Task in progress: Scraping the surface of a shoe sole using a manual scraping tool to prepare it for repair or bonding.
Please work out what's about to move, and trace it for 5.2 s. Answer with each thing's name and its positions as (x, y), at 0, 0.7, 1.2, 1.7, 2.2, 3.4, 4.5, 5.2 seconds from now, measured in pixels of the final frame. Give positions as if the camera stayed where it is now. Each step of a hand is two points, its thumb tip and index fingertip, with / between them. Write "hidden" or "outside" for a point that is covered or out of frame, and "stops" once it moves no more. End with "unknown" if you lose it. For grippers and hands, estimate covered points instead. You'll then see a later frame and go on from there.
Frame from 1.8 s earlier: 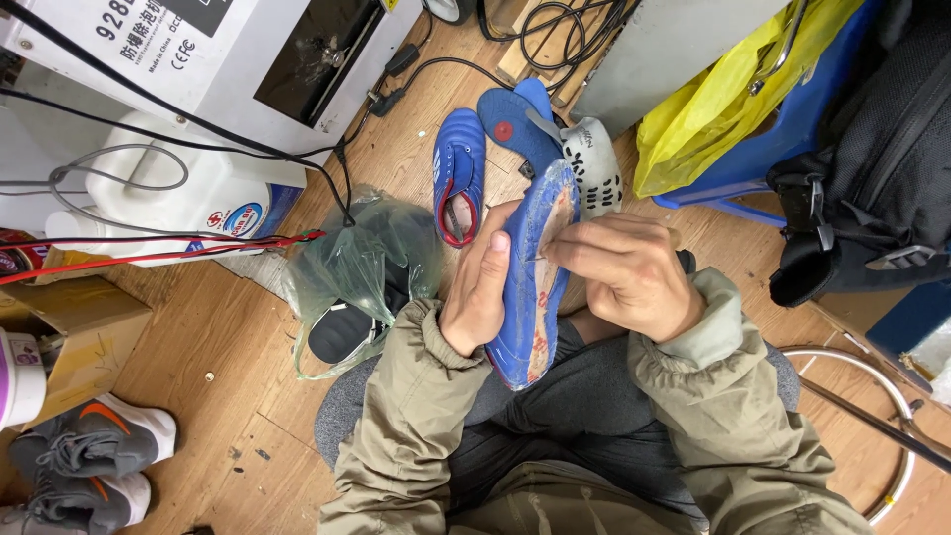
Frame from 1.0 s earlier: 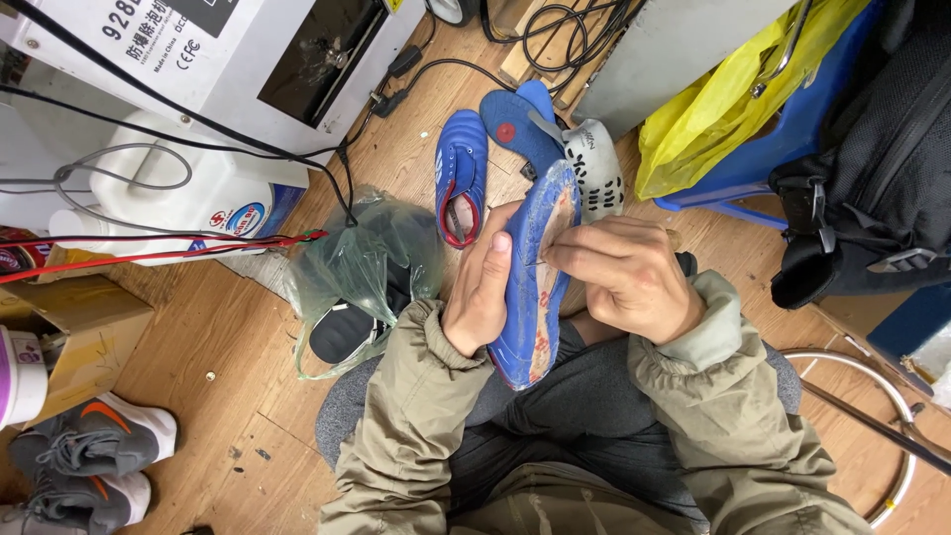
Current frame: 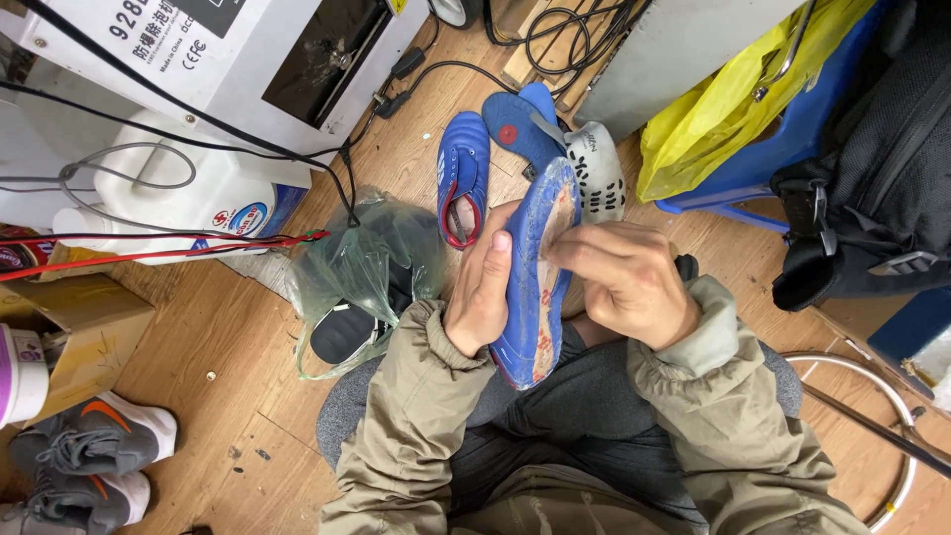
right hand: (609, 243)/(542, 263) (605, 242)/(544, 271) (600, 247)/(543, 270) (599, 251)/(547, 280) (598, 252)/(545, 278) (595, 249)/(543, 278) stops

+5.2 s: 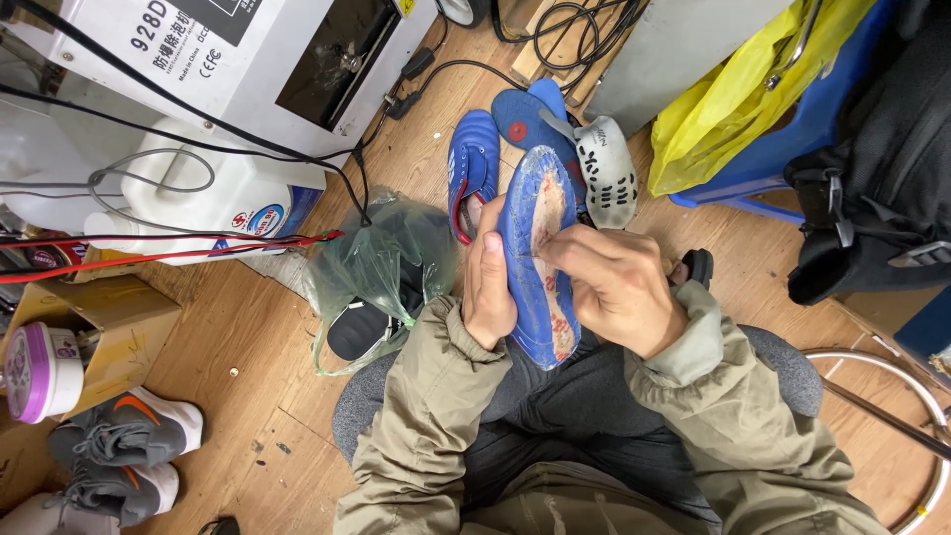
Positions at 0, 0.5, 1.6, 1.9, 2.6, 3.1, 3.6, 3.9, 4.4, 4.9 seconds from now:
right hand: (594, 243)/(546, 274) (588, 235)/(541, 267) (586, 236)/(547, 270) (579, 235)/(548, 275) (566, 232)/(544, 268) (578, 230)/(546, 267) (581, 232)/(546, 272) (578, 230)/(542, 268) (568, 228)/(544, 267) (563, 228)/(545, 263)

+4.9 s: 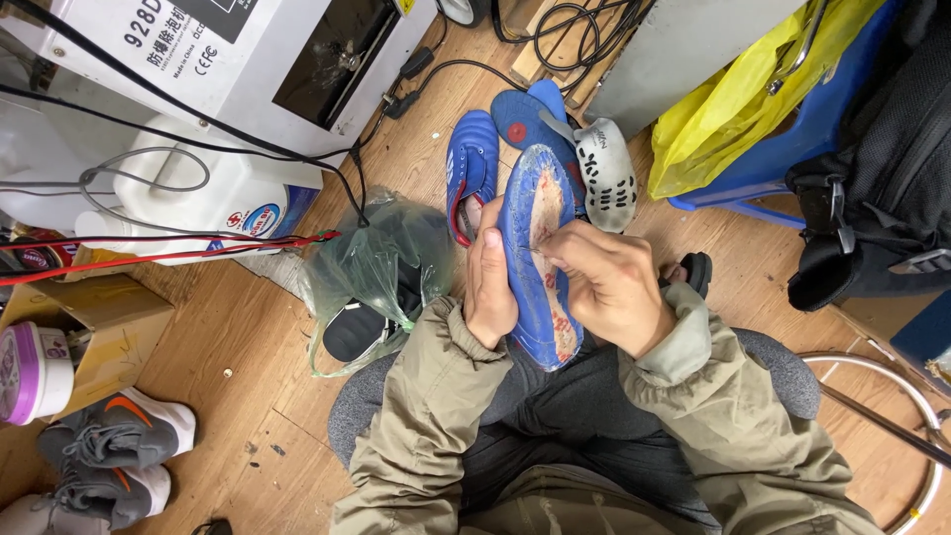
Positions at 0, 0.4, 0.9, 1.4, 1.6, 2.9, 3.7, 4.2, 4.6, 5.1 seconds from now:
left hand: (488, 230)/(530, 191) (487, 229)/(528, 194) (487, 231)/(528, 195) (494, 228)/(531, 194) (496, 227)/(543, 200) (504, 229)/(550, 201) stops
right hand: (564, 232)/(546, 267) (571, 236)/(543, 272) (569, 235)/(548, 270) (581, 234)/(557, 276) (599, 235)/(560, 272) (610, 238)/(560, 273) (610, 241)/(561, 273) (608, 241)/(555, 270) (607, 241)/(566, 276) (612, 240)/(560, 276)

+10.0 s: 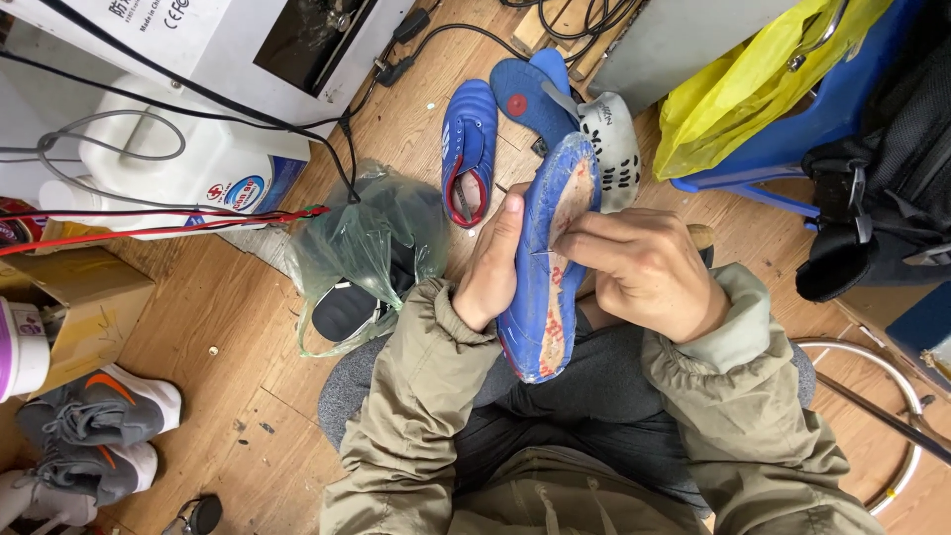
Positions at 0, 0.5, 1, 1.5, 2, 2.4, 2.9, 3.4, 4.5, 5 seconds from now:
blue shoe with stripped sole: (548, 259) (542, 241) (524, 234) (521, 233) (521, 231) (520, 227) stops
small scraping tool: (554, 248) (559, 253) (529, 267) (526, 264) (526, 260) (525, 256) (525, 253) stops
left hand: (519, 194)/(566, 191) (487, 199)/(538, 166) (460, 214)/(503, 170) (470, 208)/(505, 161) (465, 208)/(504, 161) (465, 206)/(507, 155) (465, 201)/(515, 159) (468, 205)/(507, 164) (464, 200)/(507, 162) (458, 200)/(502, 162)
right hand: (620, 231)/(560, 260) (616, 247)/(559, 266) (558, 282)/(525, 271) (554, 283)/(524, 270) (553, 279)/(524, 263) (549, 276)/(519, 256) (548, 273)/(516, 255) (546, 274)/(518, 258) (545, 274)/(517, 256) (539, 269)/(512, 254)

